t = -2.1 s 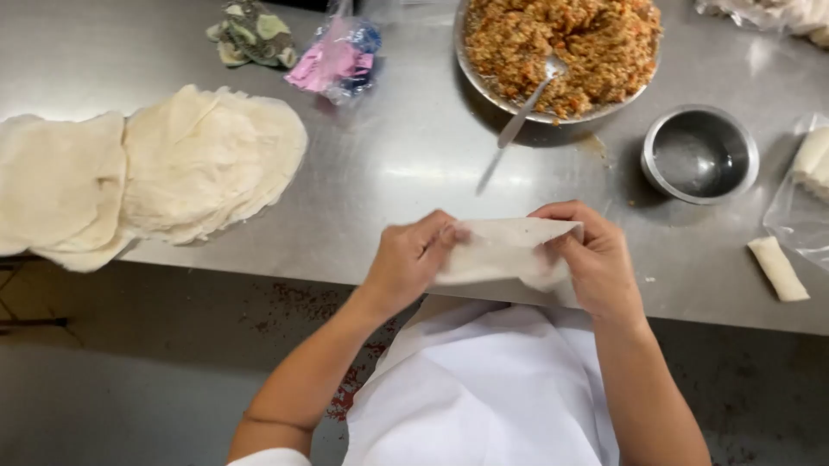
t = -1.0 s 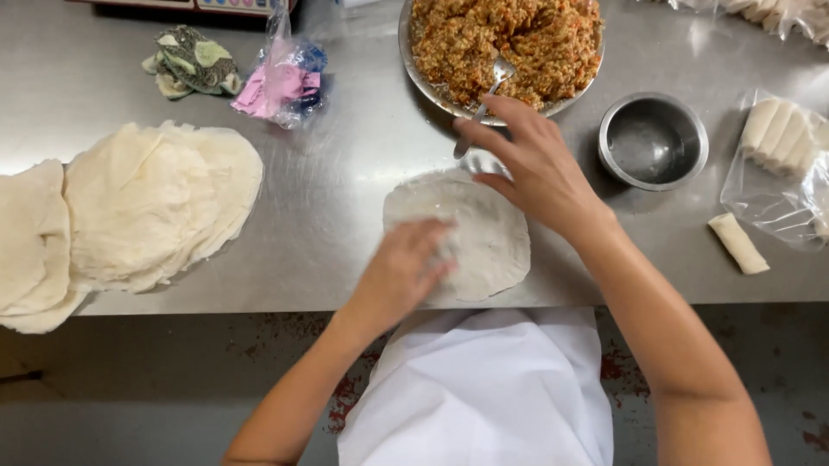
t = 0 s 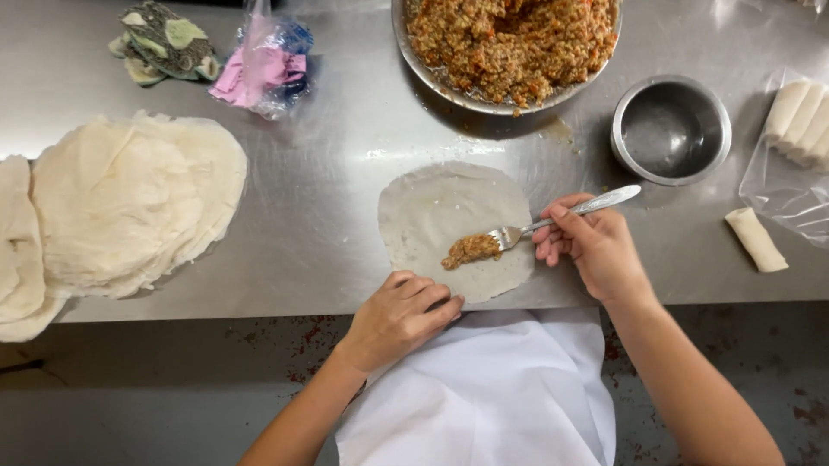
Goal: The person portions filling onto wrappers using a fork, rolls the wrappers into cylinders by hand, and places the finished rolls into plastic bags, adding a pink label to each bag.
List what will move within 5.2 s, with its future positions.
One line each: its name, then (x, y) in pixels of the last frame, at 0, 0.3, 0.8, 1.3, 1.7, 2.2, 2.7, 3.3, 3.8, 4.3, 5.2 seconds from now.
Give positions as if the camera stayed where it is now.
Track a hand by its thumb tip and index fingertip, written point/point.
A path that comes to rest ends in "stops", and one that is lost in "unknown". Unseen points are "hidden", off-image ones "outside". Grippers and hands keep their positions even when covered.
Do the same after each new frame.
metal fork: (557, 219) (544, 233) (569, 136) (471, 94) stops
spring roll wrapper: (456, 233) (456, 233) (454, 237) (449, 209) (456, 221) (449, 221) (459, 219) (466, 243) (468, 242) (463, 232) (460, 206)
left hand: (458, 314)/(459, 305) (455, 317)/(457, 308) (461, 301)/(457, 296) (454, 251)/(456, 222) (438, 259)/(438, 242) (434, 247)/(443, 234) (458, 250)/(471, 232) (473, 288)/(479, 270) (481, 295)/(481, 252) (447, 272)/(469, 255) (440, 204)/(451, 200)
right hand: (555, 208)/(545, 212) (543, 226)/(532, 230) (553, 125)/(548, 135) (470, 242)/(464, 214) (524, 243)/(498, 229) (481, 244)/(464, 231) (495, 246)/(479, 214) (533, 229)/(534, 169) (487, 288)/(480, 232) (486, 265)/(469, 253) (479, 205)/(467, 196)

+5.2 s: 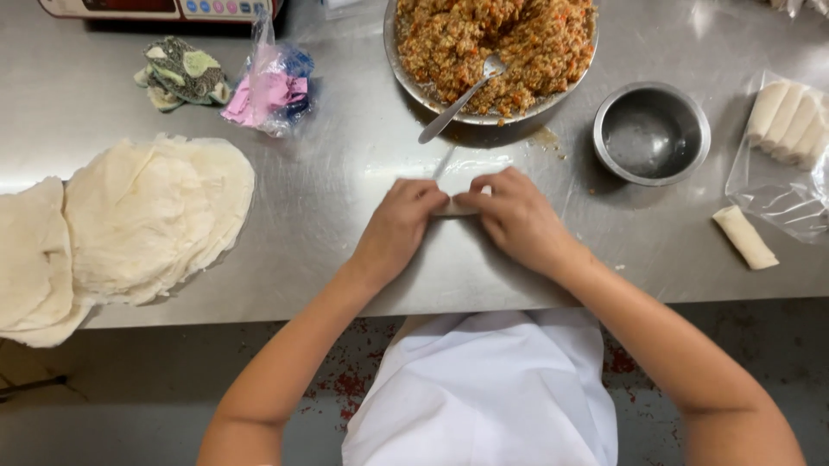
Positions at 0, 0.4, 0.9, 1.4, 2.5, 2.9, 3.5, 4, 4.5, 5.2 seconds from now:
metal fork: (461, 102) (461, 102) (461, 102) (461, 102) (461, 102) (461, 102) (461, 102) (520, 47) (602, 15) (604, 248)
spring roll wrapper: (453, 206) (467, 270) (572, 255) (695, 238) (713, 246) stops
spring roll wrapper: hidden hidden hidden (23, 224) (474, 262) (494, 243) stops
left hand: (435, 205)/(447, 202) (452, 264)/(452, 258) (178, 171)/(148, 155) outside (431, 278)/(439, 224) (413, 254)/(436, 250) (456, 233)/(457, 211) (456, 236)/(458, 196) (450, 233)/(456, 198) (442, 244)/(444, 222)
right hand: (472, 205)/(461, 197) (471, 277)/(463, 250) (642, 235)/(649, 216) (669, 244)/(681, 221) (492, 260)/(486, 190) (535, 302)/(519, 251) (483, 227)/(491, 168) (507, 29)/(517, 65) (588, 6)/(579, 15) (595, 238)/(584, 242)

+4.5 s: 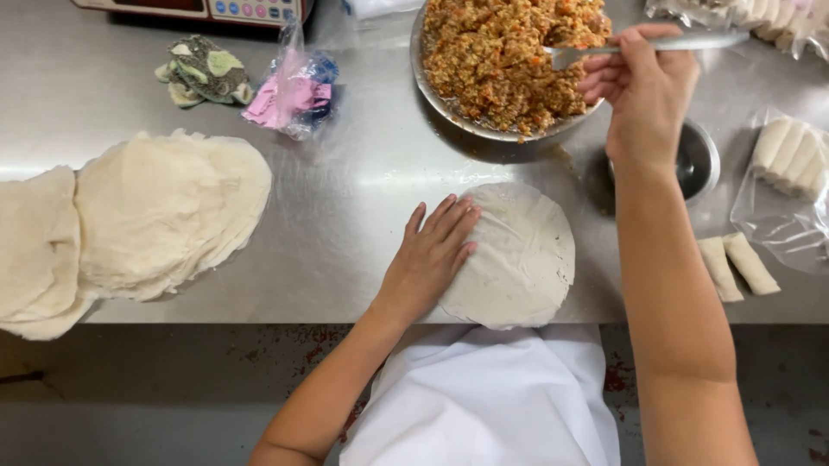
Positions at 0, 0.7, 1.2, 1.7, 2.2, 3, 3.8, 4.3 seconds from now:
metal fork: (635, 48) (620, 270) (634, 217) (546, 118) (548, 135) stops
spring roll wrapper: (503, 256) (503, 256) (508, 258) (511, 248) (510, 242) (491, 231) (502, 223) (502, 215)
left hand: (471, 246)/(478, 212) (460, 256)/(464, 235) (489, 327)/(497, 309) (497, 281)/(503, 271) (483, 270)/(496, 257) (472, 259)/(483, 247) (500, 233)/(514, 232) (503, 207)/(506, 213)
right hand: (622, 39)/(614, 46) (614, 260)/(602, 262) (634, 208)/(618, 207) (580, 138)/(564, 120) (543, 274)/(532, 264) (523, 268)/(513, 251) (530, 235)/(521, 227) (529, 216)/(522, 207)

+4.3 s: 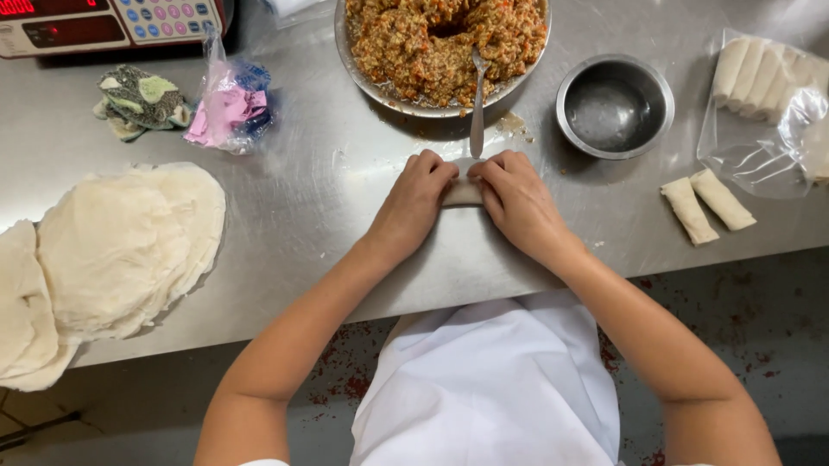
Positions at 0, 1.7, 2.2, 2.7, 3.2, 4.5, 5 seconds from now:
spring roll wrapper: (462, 189) (489, 224) hidden hidden hidden (737, 163) (737, 163)
spring roll wrapper: hidden hidden hidden outside (373, 221) (351, 253) (447, 229)
left hand: (450, 183)/(456, 188) (425, 231)/(427, 219) (140, 219)/(133, 219) outside (326, 230)/(328, 209) (266, 237)/(259, 192) (430, 289)/(435, 264)
right hand: (481, 187)/(472, 179) (517, 235)/(501, 216) unknown

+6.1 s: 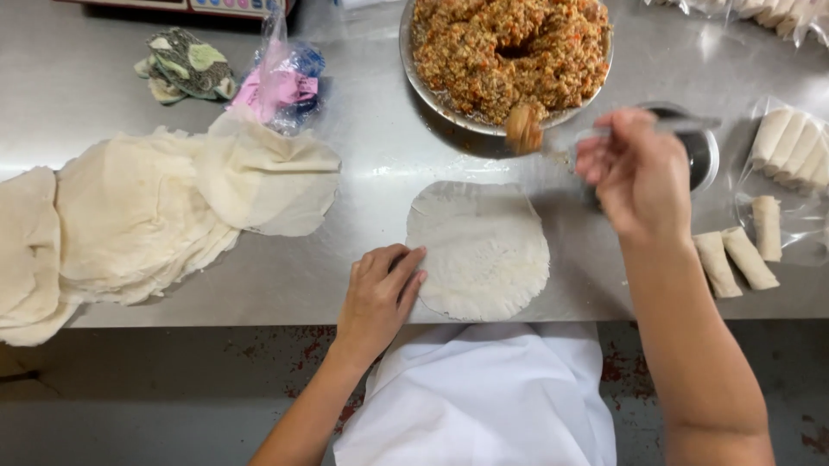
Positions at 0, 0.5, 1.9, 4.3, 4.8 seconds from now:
metal fork: (615, 131) (549, 253) (668, 121) hidden hidden
left hand: (421, 273)/(422, 250) (425, 273)/(424, 252) (424, 274)/(421, 253) (426, 274)/(421, 253) (451, 312)/(452, 301)
right hand: (616, 118)/(600, 130) (549, 244)/(538, 253) (649, 108)/(632, 120) unknown

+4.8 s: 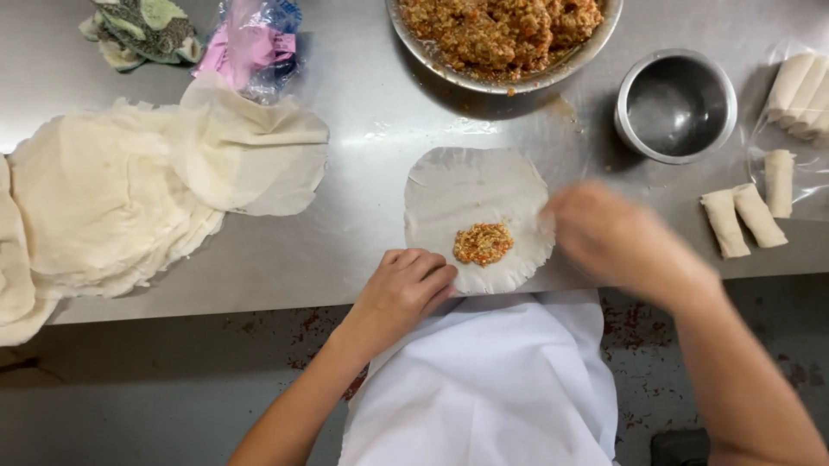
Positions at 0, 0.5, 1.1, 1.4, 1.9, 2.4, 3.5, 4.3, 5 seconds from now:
spring roll wrapper: (478, 221) (474, 199) (479, 210) (461, 203) (484, 194) (482, 195) (480, 172) (481, 184) hidden
left hand: (455, 288)/(455, 277) (468, 219)/(469, 194) (445, 246)/(449, 228) (426, 247)/(435, 229) (486, 240)/(492, 217) (492, 246)/(492, 222) (471, 188)/(484, 181) (474, 188)/(482, 182) (290, 176)/(292, 177)
right hand: (558, 224)/(552, 214) (487, 219)/(489, 202) (545, 243)/(542, 217) (497, 238)/(481, 223) (535, 203)/(550, 173) (493, 203)/(486, 144) (497, 188)/(489, 176) (493, 197)/(494, 186) unknown

